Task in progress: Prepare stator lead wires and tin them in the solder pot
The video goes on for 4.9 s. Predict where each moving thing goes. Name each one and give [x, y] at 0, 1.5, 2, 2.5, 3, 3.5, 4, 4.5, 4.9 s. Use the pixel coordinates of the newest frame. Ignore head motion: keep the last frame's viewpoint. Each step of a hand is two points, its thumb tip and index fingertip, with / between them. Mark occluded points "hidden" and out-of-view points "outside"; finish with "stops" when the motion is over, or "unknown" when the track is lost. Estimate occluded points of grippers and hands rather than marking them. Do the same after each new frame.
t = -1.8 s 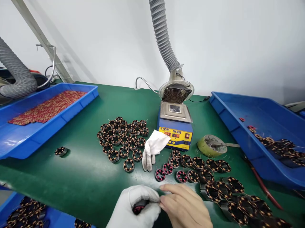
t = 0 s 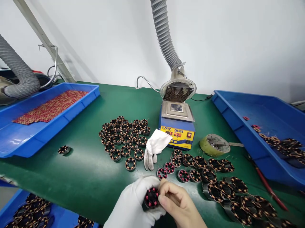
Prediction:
stator with red windings: [152, 198] [142, 206] hidden hidden hidden hidden hidden hidden [141, 209]
left hand: [156, 199]/[162, 190] [154, 194]/[158, 204] [150, 197]/[157, 200] unknown
right hand: [161, 194]/[163, 203] [173, 191]/[167, 209] [175, 191]/[167, 210] [163, 196]/[159, 205] [164, 195]/[160, 208] [164, 195]/[163, 219] [168, 194]/[167, 219] [171, 193]/[172, 226] [176, 194]/[175, 206]

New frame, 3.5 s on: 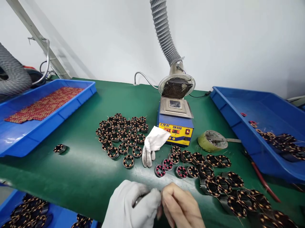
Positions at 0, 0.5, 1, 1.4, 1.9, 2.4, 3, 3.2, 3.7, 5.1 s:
stator with red windings: hidden hidden hidden [139, 207] [146, 194] [148, 198] [142, 201] [140, 205] [138, 205] [140, 212]
left hand: [149, 193]/[152, 196] [150, 200]/[156, 197] [148, 200]/[156, 197] [153, 198]/[159, 205] [157, 201]/[155, 179] unknown
right hand: [162, 193]/[161, 216] [167, 191]/[165, 216] [169, 190]/[170, 223] [175, 192]/[173, 203] [158, 191]/[154, 196] [156, 196]/[160, 200] [159, 192]/[163, 207] [164, 191]/[171, 207] [164, 199]/[156, 203] [175, 190]/[166, 207]

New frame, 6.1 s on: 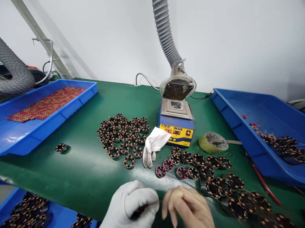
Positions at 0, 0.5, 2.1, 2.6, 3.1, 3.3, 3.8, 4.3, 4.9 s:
stator with red windings: [139, 211] [137, 208] [166, 180] hidden hidden hidden [170, 178] stops
stator with copper windings: [61, 148] [61, 148] [61, 148] [51, 150] [131, 192] [160, 200] [154, 203] [150, 206] [153, 214]
left hand: [154, 195]/[157, 203] [151, 196]/[157, 202] [166, 187]/[170, 180] [62, 157]/[56, 147] [129, 183]/[139, 158] [158, 186]/[162, 169] [164, 196]/[168, 195] [156, 195]/[165, 205] [154, 199]/[163, 205]
right hand: [167, 194]/[165, 213] [165, 201]/[161, 208] unknown

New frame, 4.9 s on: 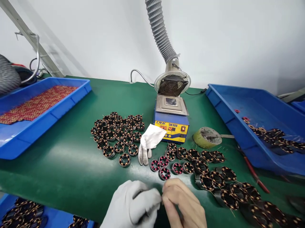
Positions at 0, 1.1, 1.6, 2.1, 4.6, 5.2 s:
stator with copper windings: [142, 214] hidden hidden hidden [147, 197] [138, 203]
right hand: [163, 193]/[159, 205] [169, 188]/[166, 217] [168, 190]/[165, 219] [169, 186]/[166, 215] [156, 188]/[158, 195] [162, 187]/[163, 202]

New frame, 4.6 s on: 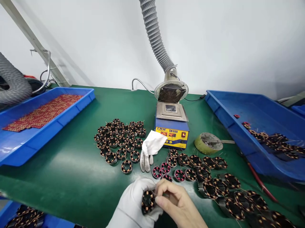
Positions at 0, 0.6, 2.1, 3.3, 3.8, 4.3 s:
stator with copper windings: [148, 201] [141, 208] hidden hidden [137, 218] [137, 214]
right hand: [157, 194]/[160, 202] [163, 193]/[165, 209] [165, 201]/[162, 215] unknown

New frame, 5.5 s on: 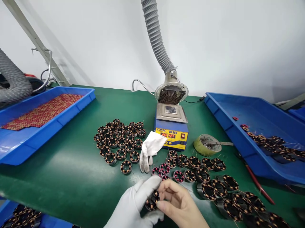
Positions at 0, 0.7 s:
stator with copper windings: [152, 200] [146, 213]
left hand: [154, 204]/[161, 177] [154, 205]/[162, 214]
right hand: [159, 203]/[159, 196] [170, 199]/[170, 217]

